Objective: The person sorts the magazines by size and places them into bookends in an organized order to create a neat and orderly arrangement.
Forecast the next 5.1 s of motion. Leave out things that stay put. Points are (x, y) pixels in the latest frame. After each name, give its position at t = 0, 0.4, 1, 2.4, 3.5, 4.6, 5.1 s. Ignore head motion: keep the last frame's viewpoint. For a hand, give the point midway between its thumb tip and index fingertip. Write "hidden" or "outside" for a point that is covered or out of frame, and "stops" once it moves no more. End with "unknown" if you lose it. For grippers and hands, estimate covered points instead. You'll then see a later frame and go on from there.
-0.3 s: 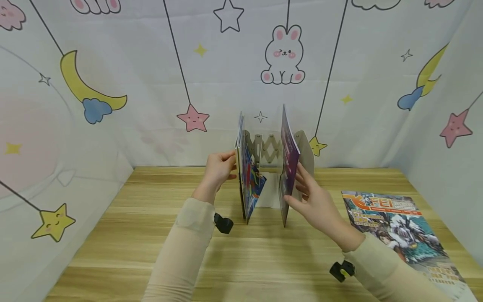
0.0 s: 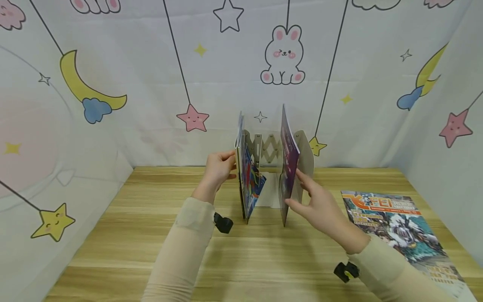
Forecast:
magazine with illustrated front and purple back cover: (400, 235) (400, 235) (400, 235) (400, 235) (400, 231) hidden (407, 226)
right hand: (286, 184) (290, 192) (306, 203) (334, 215) (346, 222) unknown

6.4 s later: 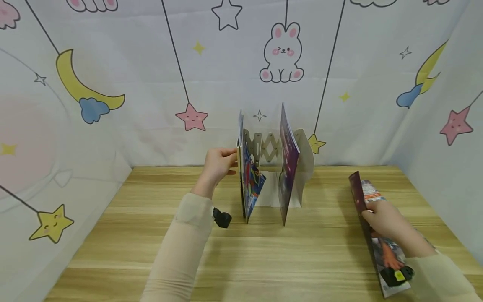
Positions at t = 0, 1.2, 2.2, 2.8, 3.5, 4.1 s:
magazine with illustrated front and purple back cover: (377, 232) (361, 222) (355, 213) (352, 210) (353, 202) (354, 213)
right hand: (355, 210) (354, 206) (353, 204) (352, 202) (354, 199) (355, 211)

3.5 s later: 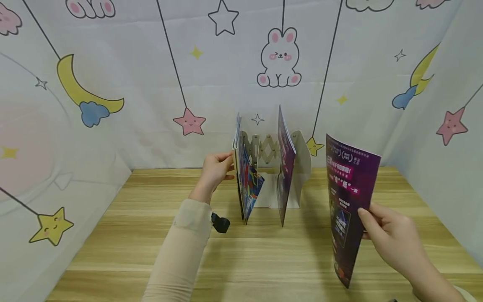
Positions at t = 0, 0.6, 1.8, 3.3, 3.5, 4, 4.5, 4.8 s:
magazine with illustrated front and purple back cover: (349, 207) (349, 218) (340, 211) (333, 206) (331, 204) (326, 199) (320, 193) (317, 191)
right hand: (350, 204) (351, 217) (350, 219) (347, 221) (346, 221) (338, 215) (332, 211) (328, 207)

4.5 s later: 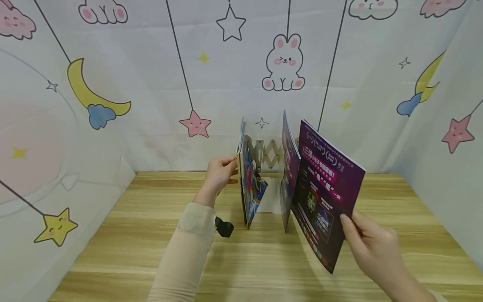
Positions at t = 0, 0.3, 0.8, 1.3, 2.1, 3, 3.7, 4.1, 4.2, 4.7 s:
magazine with illustrated front and purple back cover: (323, 194) (320, 191) (316, 189) (312, 189) (307, 185) (304, 181) (301, 180) (301, 179) (300, 179) hidden
right hand: (334, 211) (330, 207) (325, 205) (320, 203) (311, 199) (303, 197) (298, 191) (298, 189) (297, 188) unknown

